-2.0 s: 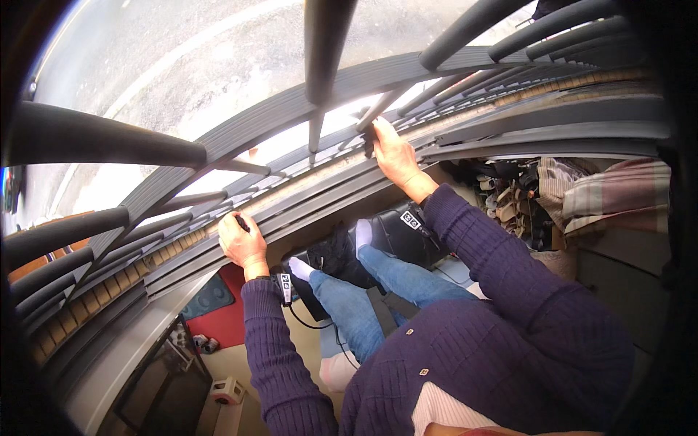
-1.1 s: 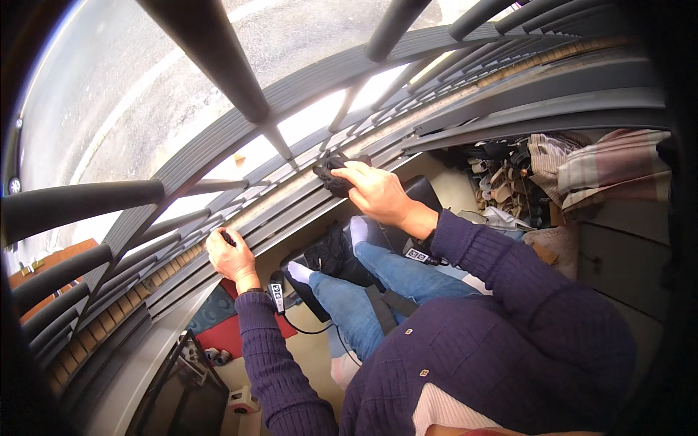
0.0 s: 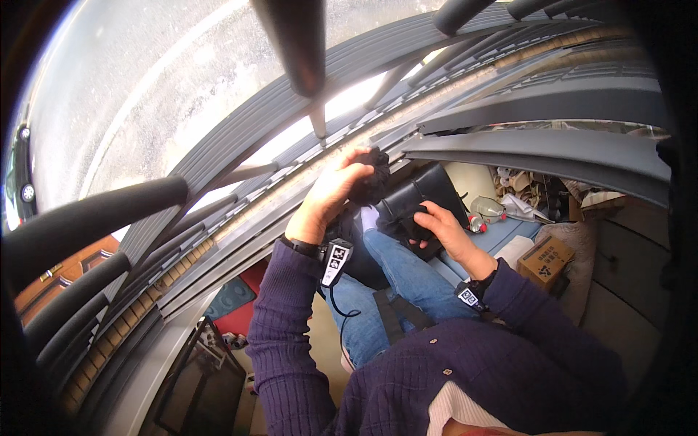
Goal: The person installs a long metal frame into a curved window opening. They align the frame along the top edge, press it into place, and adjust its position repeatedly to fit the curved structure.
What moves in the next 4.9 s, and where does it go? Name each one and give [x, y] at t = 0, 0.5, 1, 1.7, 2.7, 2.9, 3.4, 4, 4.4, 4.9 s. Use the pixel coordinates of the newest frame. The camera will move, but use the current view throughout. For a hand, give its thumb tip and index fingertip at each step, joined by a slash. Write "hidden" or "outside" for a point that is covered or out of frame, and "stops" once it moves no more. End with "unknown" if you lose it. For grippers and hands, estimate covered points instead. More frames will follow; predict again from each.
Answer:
black cleaning cloth: [370, 177] [353, 184] [355, 194] [368, 181] [412, 132] [414, 131] [369, 138] [269, 198] [411, 135] [362, 154]
black cleaning cloth: [413, 227] [391, 195] [392, 197] [405, 201] [423, 242] [421, 242] [413, 241] [415, 242] stops
left hand: [367, 167]/[369, 152] [341, 160]/[365, 152] [362, 179]/[370, 172] [377, 177]/[377, 160] [403, 144]/[407, 136] [405, 143]/[413, 133] [408, 139]/[408, 136] [315, 190]/[309, 186] [403, 145]/[411, 134] [392, 157]/[391, 149]
right hand: [418, 213]/[410, 218] [378, 181]/[377, 167] [384, 165]/[380, 171] [405, 170]/[397, 179] [425, 223]/[421, 227] [423, 222]/[418, 224] [414, 222]/[410, 225] [418, 228]/[414, 230] stops

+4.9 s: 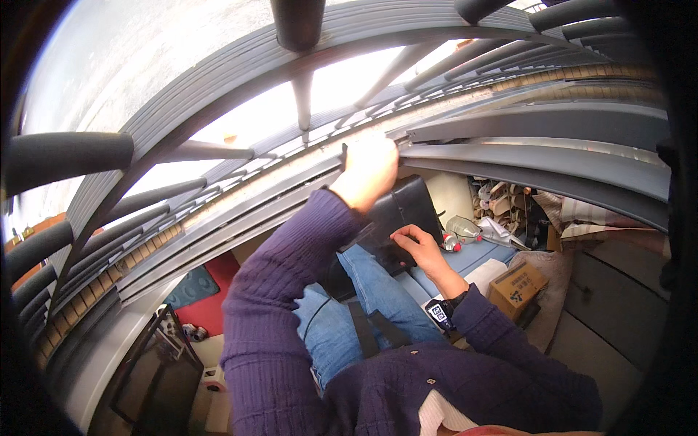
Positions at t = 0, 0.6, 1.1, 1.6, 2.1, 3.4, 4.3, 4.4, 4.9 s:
black cleaning cloth: [347, 156] [397, 135] [406, 143] [409, 124] [400, 136] [313, 173] [204, 227] [212, 212] [404, 143]
black cleaning cloth: [396, 253] [396, 259] [398, 260] [396, 260] [396, 258] [362, 210] [334, 166] [289, 195] [397, 247]
left hand: [378, 162]/[378, 154] [388, 143]/[395, 133] [394, 147]/[402, 138] [402, 127]/[409, 122] [390, 136]/[395, 128] [302, 178]/[314, 165] [202, 232]/[203, 219] [212, 222]/[213, 202] [394, 152]/[405, 142]
right hand: [397, 239]/[393, 239] [396, 245]/[394, 245] [400, 246]/[398, 246] [400, 249]/[399, 247] [401, 248]/[400, 245] [370, 209]/[368, 195] [342, 173]/[338, 155] [310, 204]/[301, 185] [402, 252]/[392, 234]

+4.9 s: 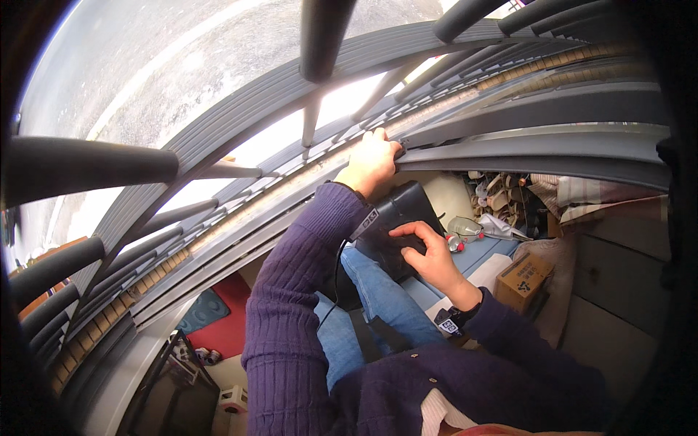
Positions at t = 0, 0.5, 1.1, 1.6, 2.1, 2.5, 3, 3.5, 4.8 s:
black cleaning cloth: [398, 149] [394, 146] hidden hidden hidden [323, 187] [159, 294] [398, 149] [200, 272]
black cleaning cloth: [401, 246] [402, 253] [377, 263] [385, 266] [413, 257] [402, 253] [370, 276] [414, 267] [381, 168]
left hand: [389, 159]/[399, 148] [393, 160]/[394, 153] [284, 221]/[289, 209] [314, 206]/[326, 181] [397, 157]/[396, 151] [360, 185]/[358, 177] [170, 305]/[170, 291] [391, 159]/[402, 148] [194, 283]/[195, 265]
right hand: [407, 251]/[396, 234] [409, 252]/[399, 238] [395, 264]/[384, 250] [397, 270]/[387, 258] [423, 257]/[413, 245] [411, 257]/[400, 244] [382, 280]/[372, 268] [420, 267]/[412, 255] [382, 191]/[385, 166]

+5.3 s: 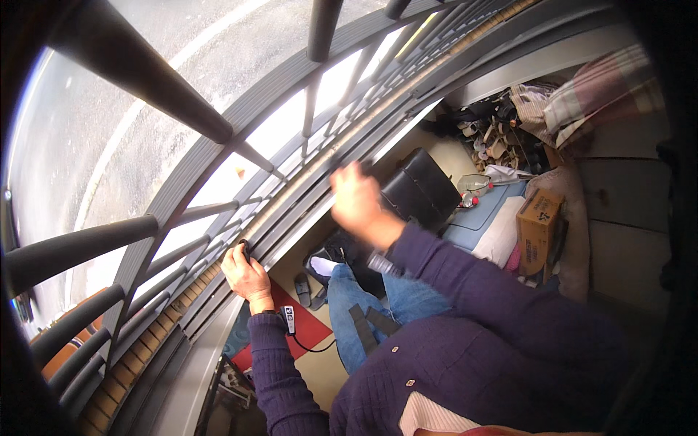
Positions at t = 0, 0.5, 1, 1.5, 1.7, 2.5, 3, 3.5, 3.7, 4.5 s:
black cleaning cloth: [245, 250] [246, 250] [246, 250] [247, 249] [246, 248] [246, 249] [246, 249] [378, 143] [400, 122] [398, 119]
black cleaning cloth: [351, 170] [405, 119] [400, 122] [399, 117] [400, 116] [403, 113] [388, 147] [426, 169] [451, 173] [452, 181]
left hand: [248, 260]/[241, 245] [250, 260]/[242, 245] [251, 260]/[242, 245] [252, 260]/[243, 245] [253, 259]/[243, 244] [253, 259]/[243, 244] [251, 260]/[241, 245] [373, 152]/[376, 139] [398, 127]/[400, 120] [396, 124]/[394, 114]
right hand: [343, 186]/[340, 178] [407, 121]/[406, 111] [402, 120]/[406, 116] [397, 119]/[403, 116] [392, 122]/[403, 118] [397, 120]/[401, 116] [390, 147]/[387, 143] [435, 172]/[428, 169] [456, 175]/[450, 171] [458, 181]/[451, 178]

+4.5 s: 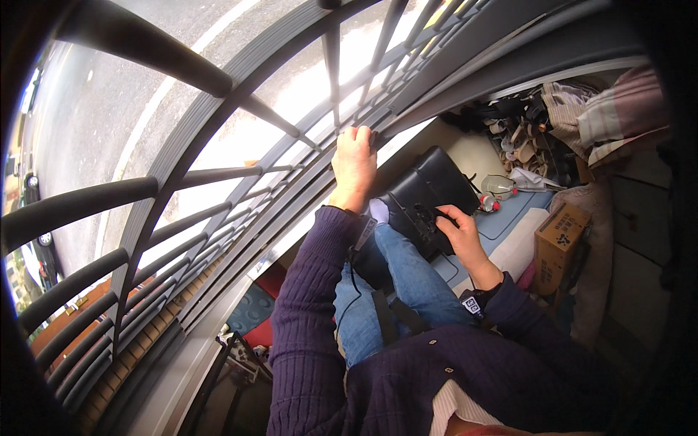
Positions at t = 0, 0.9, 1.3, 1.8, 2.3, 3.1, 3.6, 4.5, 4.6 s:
black cleaning cloth: [374, 141] [377, 144] [284, 231] [239, 237] [378, 149] [183, 318] [282, 240] [242, 258] [237, 260]
black cleaning cloth: [432, 219] [428, 225] [415, 227] [398, 228] [432, 227] [392, 245] [407, 233] [383, 141] [383, 141]
left hand: [371, 147]/[368, 136] [368, 153]/[373, 147] [277, 242]/[285, 229] [236, 252]/[238, 234] [371, 157]/[378, 144] [198, 317]/[197, 311] [276, 250]/[281, 233] [245, 265]/[241, 249] [238, 267]/[234, 252]
right hand: [438, 220]/[432, 215] [433, 223]/[430, 217] [420, 226]/[416, 220] [407, 227]/[404, 220] [436, 223]/[434, 217] [401, 244]/[399, 236] [413, 234]/[412, 225] [380, 150]/[382, 140] [380, 150]/[382, 140]

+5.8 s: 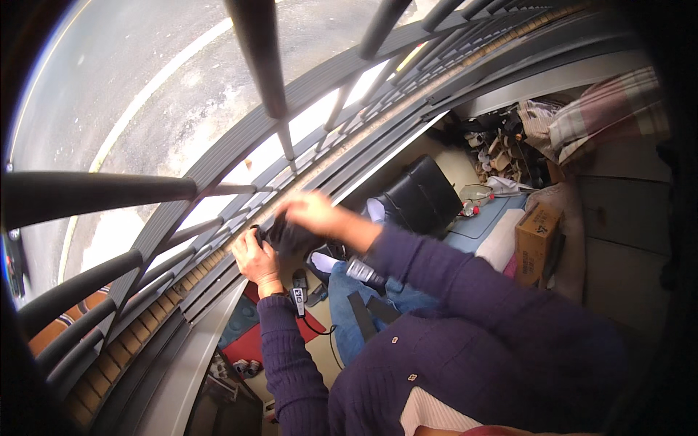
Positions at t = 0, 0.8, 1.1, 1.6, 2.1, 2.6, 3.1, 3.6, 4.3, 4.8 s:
black cleaning cloth: [258, 235] [257, 235] [258, 235] [259, 234] [252, 236] [355, 225] [381, 225] [374, 241] [434, 253] [426, 285]
black cleaning cloth: [289, 231] [418, 104] [419, 100] [395, 118] [374, 169] [369, 206] [414, 216] [382, 235] [432, 247] [425, 278]
left hand: [261, 242]/[255, 230] [261, 243]/[254, 230] [262, 241]/[255, 230] [263, 241]/[255, 229] [252, 241]/[245, 229] [370, 195]/[347, 194] [386, 214]/[379, 215] [380, 233]/[370, 228] [435, 244]/[428, 250] [426, 282]/[419, 284]
right hand: [286, 218]/[279, 210] [423, 94]/[424, 93] [420, 99]/[422, 97] [401, 128]/[402, 125] [371, 160]/[362, 156] [373, 185]/[362, 191] [450, 229]/[438, 212] [534, 227]/[532, 225] [555, 230]/[555, 229] [531, 201]/[530, 194]

